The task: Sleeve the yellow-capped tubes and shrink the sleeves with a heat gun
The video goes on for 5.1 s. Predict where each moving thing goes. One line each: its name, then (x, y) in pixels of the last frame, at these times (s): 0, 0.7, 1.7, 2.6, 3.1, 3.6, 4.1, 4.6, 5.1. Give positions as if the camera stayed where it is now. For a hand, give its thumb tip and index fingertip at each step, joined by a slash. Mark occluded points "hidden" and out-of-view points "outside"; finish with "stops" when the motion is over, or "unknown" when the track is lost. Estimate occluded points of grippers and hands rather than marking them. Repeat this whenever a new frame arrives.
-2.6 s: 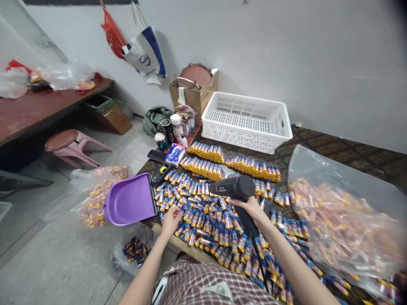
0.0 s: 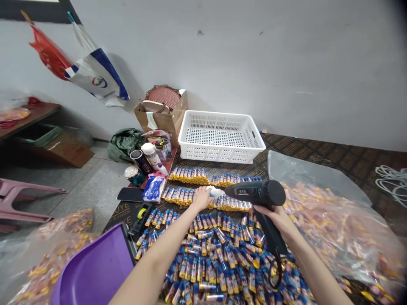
black heat gun: (261, 196) (245, 198) (255, 202) (204, 230) (224, 242) (244, 246) (261, 205) (253, 206) (219, 193)
left hand: (213, 196)/(212, 189) (198, 200)/(195, 196) (185, 223)/(182, 213) (159, 255)/(158, 250) (162, 259)/(162, 254) (160, 268)/(160, 264) (199, 205)/(199, 202) (208, 220)/(202, 215) (167, 244)/(166, 252)
right hand: (254, 205)/(254, 207) (240, 210)/(238, 207) (250, 211)/(249, 211) (204, 248)/(201, 237) (228, 264)/(225, 250) (240, 262)/(238, 255) (256, 217)/(254, 215) (248, 217)/(247, 217) (216, 206)/(216, 205)

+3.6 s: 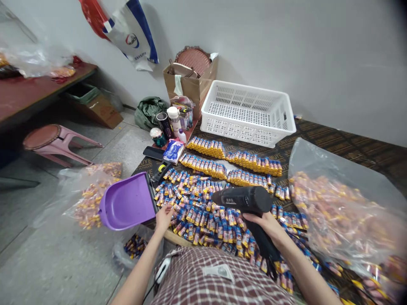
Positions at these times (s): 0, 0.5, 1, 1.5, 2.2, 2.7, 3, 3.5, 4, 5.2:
black heat gun: (249, 202) (276, 172) (266, 175) (236, 157) (215, 147) (272, 154) (282, 162) (259, 160) (244, 160) (210, 149)
left hand: (173, 209)/(173, 207) (212, 170)/(212, 168) (218, 184)/(213, 180) (180, 193)/(179, 199) (179, 196)/(179, 201) (208, 170)/(209, 171) (226, 172)/(226, 167) (219, 166)/(216, 160) (203, 163)/(198, 155) (174, 195)/(173, 190)
right hand: (243, 212)/(242, 209) (268, 181)/(265, 181) (259, 182)/(257, 184) (230, 166)/(230, 168) (213, 157)/(214, 158) (264, 164)/(264, 164) (273, 170)/(274, 171) (253, 168)/(253, 172) (239, 167)/(240, 169) (206, 158)/(208, 158)

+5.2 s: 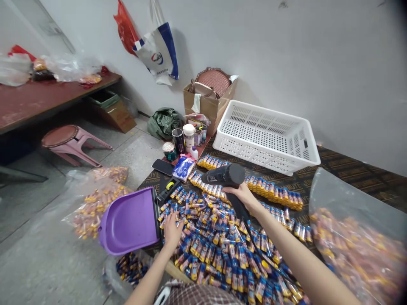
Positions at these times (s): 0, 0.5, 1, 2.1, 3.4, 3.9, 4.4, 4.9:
black heat gun: (228, 178) (237, 184) (280, 202) (292, 206) (268, 199) (240, 182) (219, 177) (225, 181)
left hand: (180, 220)/(179, 213) (181, 222)/(182, 217) (210, 203)/(212, 199) (208, 189)/(211, 189) (216, 183)/(210, 177) (208, 210)/(207, 207) (191, 219)/(193, 219) (185, 230)/(187, 228)
right hand: (223, 189)/(224, 188) (234, 197)/(235, 197) (274, 213)/(273, 218) (284, 216)/(282, 219) (264, 208)/(261, 208) (236, 192)/(236, 195) (217, 188)/(217, 189) (223, 193)/(224, 195)

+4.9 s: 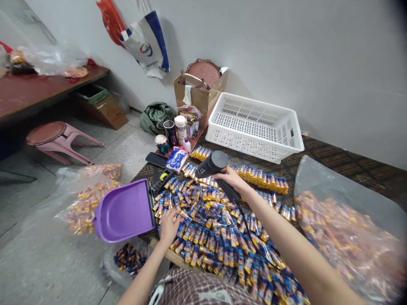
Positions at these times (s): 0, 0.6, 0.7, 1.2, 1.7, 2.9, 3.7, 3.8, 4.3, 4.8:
black heat gun: (215, 166) (296, 200) (328, 213) outside (334, 213) (357, 229) (297, 196) (298, 199) (365, 233) (375, 246)
left hand: (179, 215)/(181, 214) (198, 251)/(198, 248) (207, 257)/(206, 254) (245, 294)/(239, 288) (232, 255)/(230, 252) (263, 199)/(258, 190) (252, 248)/(255, 247) (252, 242)/(254, 241) (248, 218)/(248, 207) (251, 228)/(250, 216)
right hand: (213, 177)/(214, 179) (292, 212)/(292, 213) (321, 226)/(319, 226) outside (328, 223)/(327, 225) (348, 235)/(341, 231) (295, 206)/(288, 200) (298, 209)/(291, 202) (357, 239)/(351, 237) (367, 250)/(361, 248)

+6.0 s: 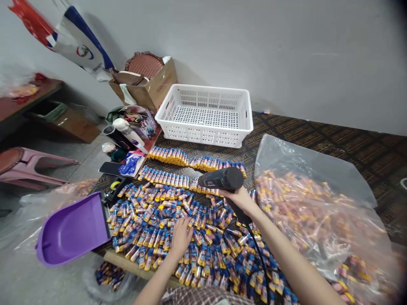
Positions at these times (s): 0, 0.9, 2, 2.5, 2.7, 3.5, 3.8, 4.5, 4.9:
black heat gun: (225, 180) hidden (236, 191) (243, 191) (269, 192) (293, 207) (313, 214) (264, 202) (265, 200)
left hand: (190, 227)/(192, 219) (227, 209)/(227, 204) (201, 232)/(206, 227) (200, 234)/(205, 230) (202, 234)/(207, 231) (219, 202)/(223, 196) (235, 202)/(235, 191) (218, 191)/(214, 185) (218, 204)/(220, 201)

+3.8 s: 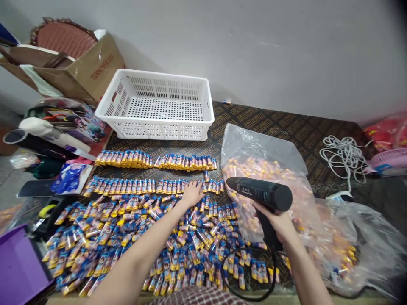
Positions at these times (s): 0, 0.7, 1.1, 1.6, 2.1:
black heat gun: (265, 196) (226, 194) (226, 191) (207, 192) (219, 189)
left hand: (204, 196)/(203, 185) (186, 189)/(181, 183) (186, 203)/(189, 200) (167, 187)/(168, 177) (176, 205)/(181, 199)
right hand: (253, 204)/(256, 205) (221, 203)/(222, 192) (219, 200)/(221, 190) (202, 202)/(203, 192) (212, 199)/(214, 189)

